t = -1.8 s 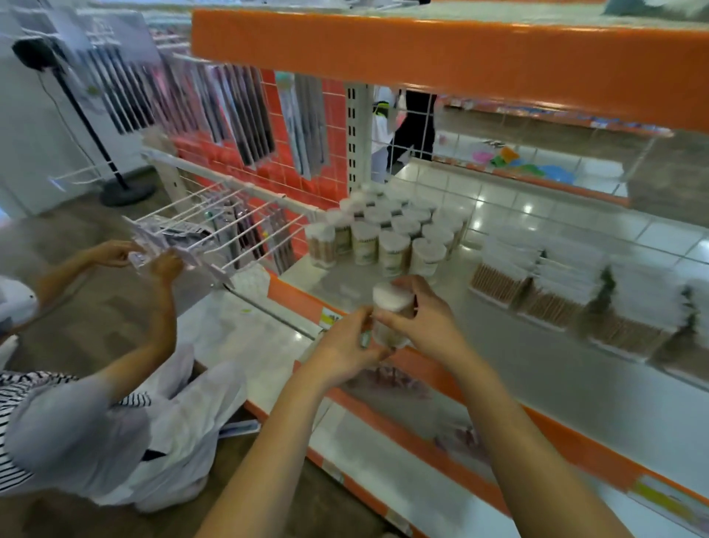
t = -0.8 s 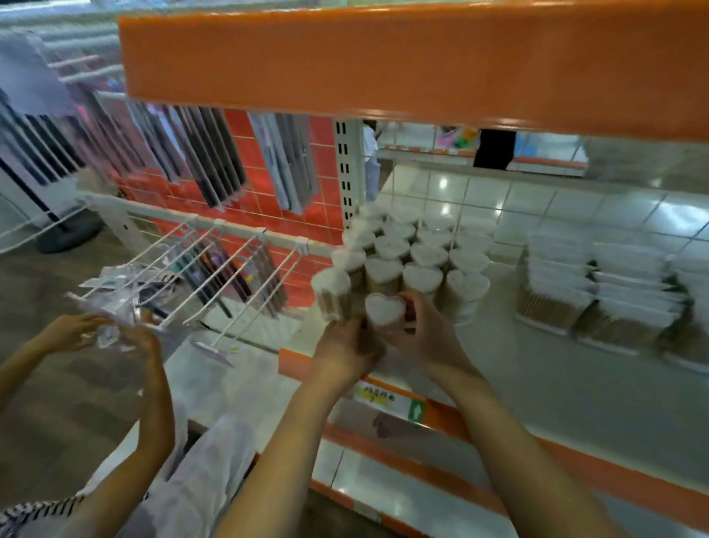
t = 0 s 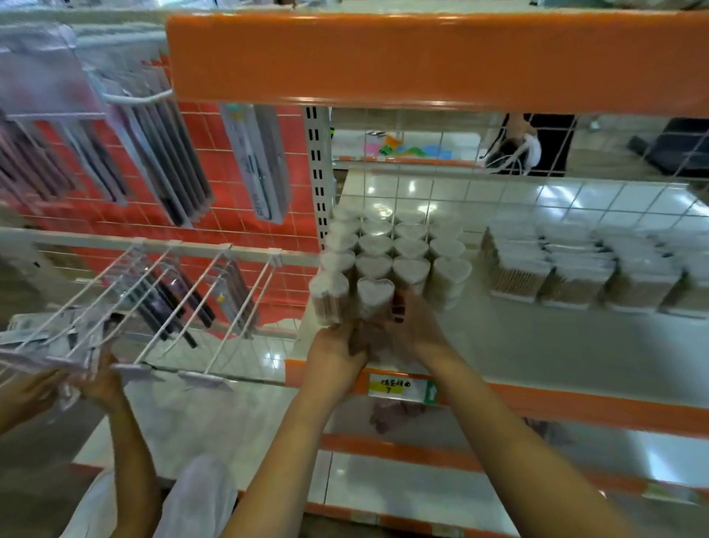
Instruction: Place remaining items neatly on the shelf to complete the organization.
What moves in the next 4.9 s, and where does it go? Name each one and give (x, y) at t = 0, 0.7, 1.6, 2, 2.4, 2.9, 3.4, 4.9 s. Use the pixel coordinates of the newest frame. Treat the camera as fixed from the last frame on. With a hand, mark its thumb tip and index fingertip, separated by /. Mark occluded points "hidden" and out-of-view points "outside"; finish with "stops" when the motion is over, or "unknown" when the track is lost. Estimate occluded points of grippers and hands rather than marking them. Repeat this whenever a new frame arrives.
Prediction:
left hand: (363, 344)/(360, 320) (482, 357)/(481, 331) outside outside outside outside outside outside/(698, 324)
right hand: (362, 316)/(377, 289) (528, 347)/(524, 334) outside outside outside outside outside outside

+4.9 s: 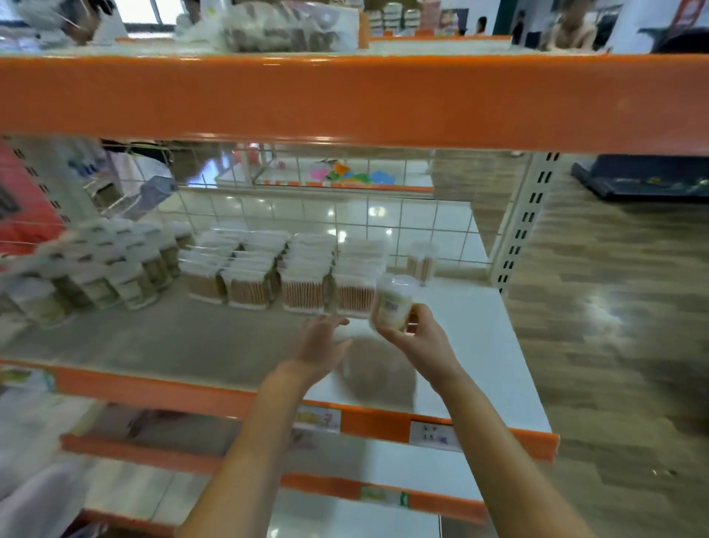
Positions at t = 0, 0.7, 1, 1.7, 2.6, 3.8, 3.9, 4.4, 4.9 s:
heart-shaped cotton swab tub: (393, 302) (245, 320) (172, 334) (99, 325) (80, 311) (83, 300) (82, 299) (79, 305) (79, 305)
left hand: (349, 340)/(344, 322) (204, 363)/(205, 345) (123, 385)/(128, 363) (64, 372)/(73, 355) (62, 315)/(67, 287) (62, 296)/(76, 273) (60, 296)/(76, 271) (109, 339)/(135, 323) (203, 366)/(226, 349)
right hand: (376, 323)/(394, 309) (226, 346)/(253, 330) (149, 362)/(184, 339) (80, 354)/(111, 334) (65, 339)/(102, 324) (92, 325)/(115, 311) (95, 328)/(117, 311) (142, 346)/(164, 334) (238, 362)/(264, 354)

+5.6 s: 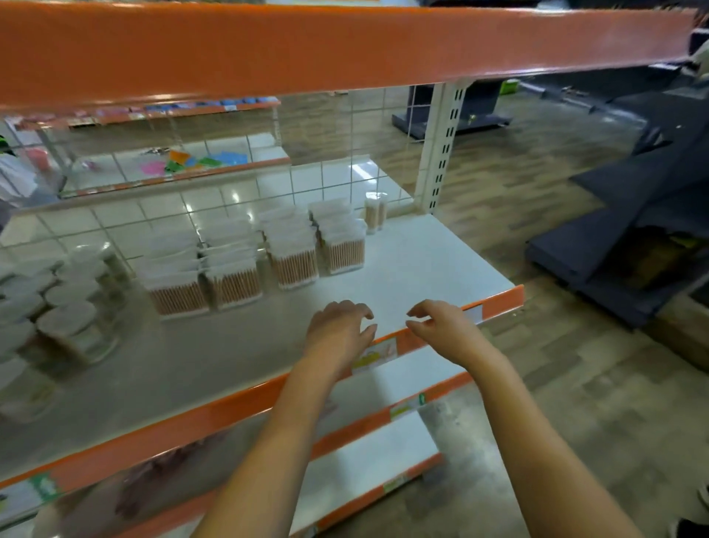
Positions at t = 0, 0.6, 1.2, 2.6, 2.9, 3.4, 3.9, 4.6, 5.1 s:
heart-shaped cotton swab tub: (376, 211) (376, 211) (376, 211) (393, 218) (401, 239) (348, 269) (204, 347) (68, 376) (84, 364)
left hand: (375, 319)/(371, 311) (385, 290)/(381, 281) (388, 277)/(383, 274) (386, 275)/(375, 268) (381, 285)/(370, 280) (324, 335)/(316, 318) (195, 431)/(185, 415) (34, 401)/(9, 360) (84, 374)/(87, 327)
right hand: (407, 317)/(408, 309) (409, 288)/(412, 281) (399, 261)/(399, 254) (384, 237)/(388, 224) (392, 258)/(393, 241) (345, 298)/(345, 277) (199, 387)/(200, 348) (67, 417)/(67, 372) (108, 391)/(80, 367)

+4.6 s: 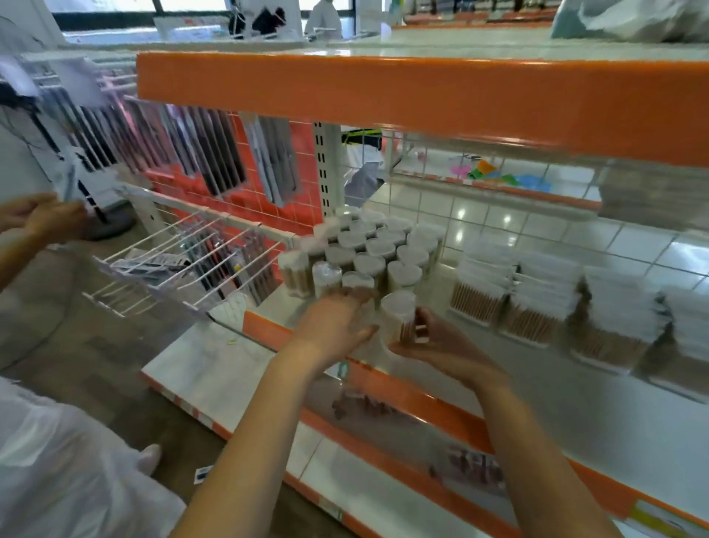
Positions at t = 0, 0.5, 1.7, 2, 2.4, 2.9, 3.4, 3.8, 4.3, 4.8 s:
heart-shaped cotton swab tub: (399, 318) (403, 314) (394, 301) stops
flat bag of cotton swabs: (687, 372) (687, 372) (687, 372) (687, 372) (687, 372) (687, 372) (687, 372) (687, 372) (687, 372) outside
left hand: (377, 321)/(377, 286) (400, 321)/(416, 289) (407, 298)/(394, 270) (392, 316)/(380, 281) (459, 352)/(467, 343) (556, 435)/(567, 419) outside outside outside outside
right hand: (385, 345)/(393, 312) (402, 342)/(394, 312) (398, 317)/(405, 312) (404, 319)/(416, 312) (464, 355)/(472, 345) (600, 453)/(606, 441) outside outside outside outside

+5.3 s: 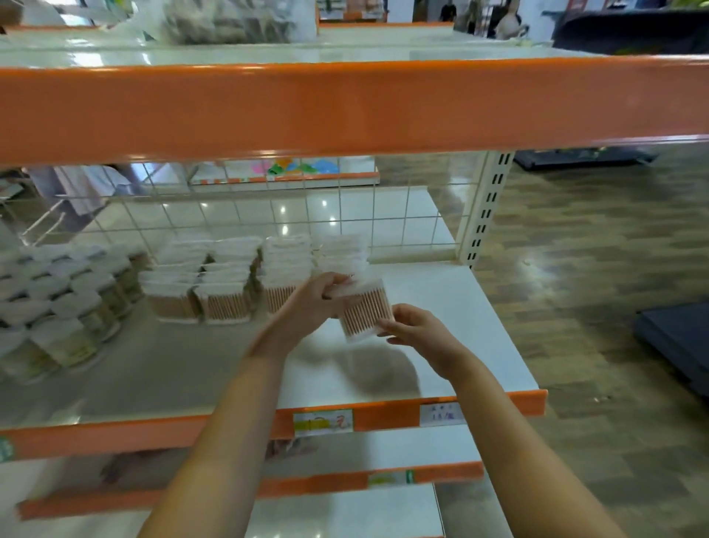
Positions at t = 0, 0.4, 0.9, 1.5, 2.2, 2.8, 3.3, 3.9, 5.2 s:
flat bag of cotton swabs: (362, 308) (355, 313) (358, 332) (360, 319) (346, 311) (341, 296) stops
left hand: (357, 298)/(354, 282) (331, 294)/(351, 282) (348, 291)/(369, 279) (349, 303)/(353, 291) (338, 293)/(335, 286) (336, 273)/(333, 265) (338, 276)/(334, 259) (323, 287)/(319, 268) (260, 294)/(266, 278)
right hand: (379, 320)/(375, 321) (374, 321)/(354, 327) (351, 340)/(333, 348) (375, 338)/(369, 329) (361, 317)/(362, 313) (370, 313)/(372, 304) (373, 315)/(371, 307) (374, 327)/(372, 311) (304, 327)/(310, 313)

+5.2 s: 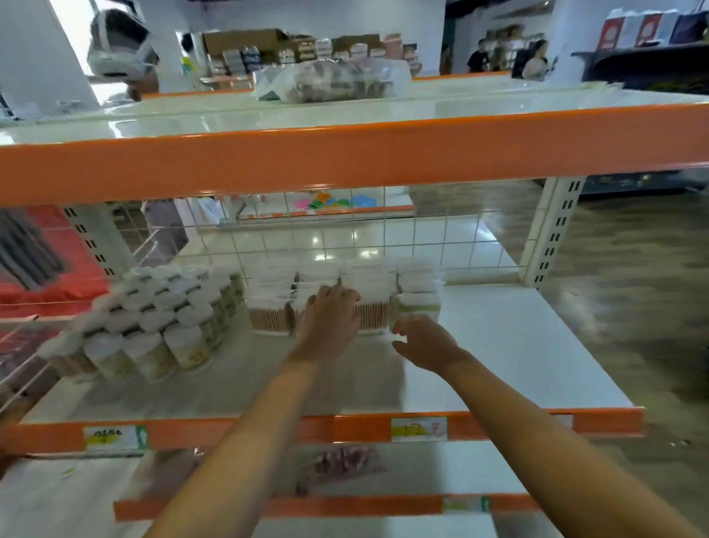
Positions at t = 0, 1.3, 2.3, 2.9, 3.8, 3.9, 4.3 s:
left hand: (354, 307)/(356, 293) (360, 303)/(357, 293) (378, 305)/(366, 286) (364, 308)/(364, 298) (361, 296)/(359, 287) stops
right hand: (391, 339)/(392, 327) (398, 342)/(398, 328) (393, 337)/(381, 330) (412, 341)/(401, 333) (412, 340)/(404, 327) (412, 340)/(403, 328) (406, 340)/(397, 329)

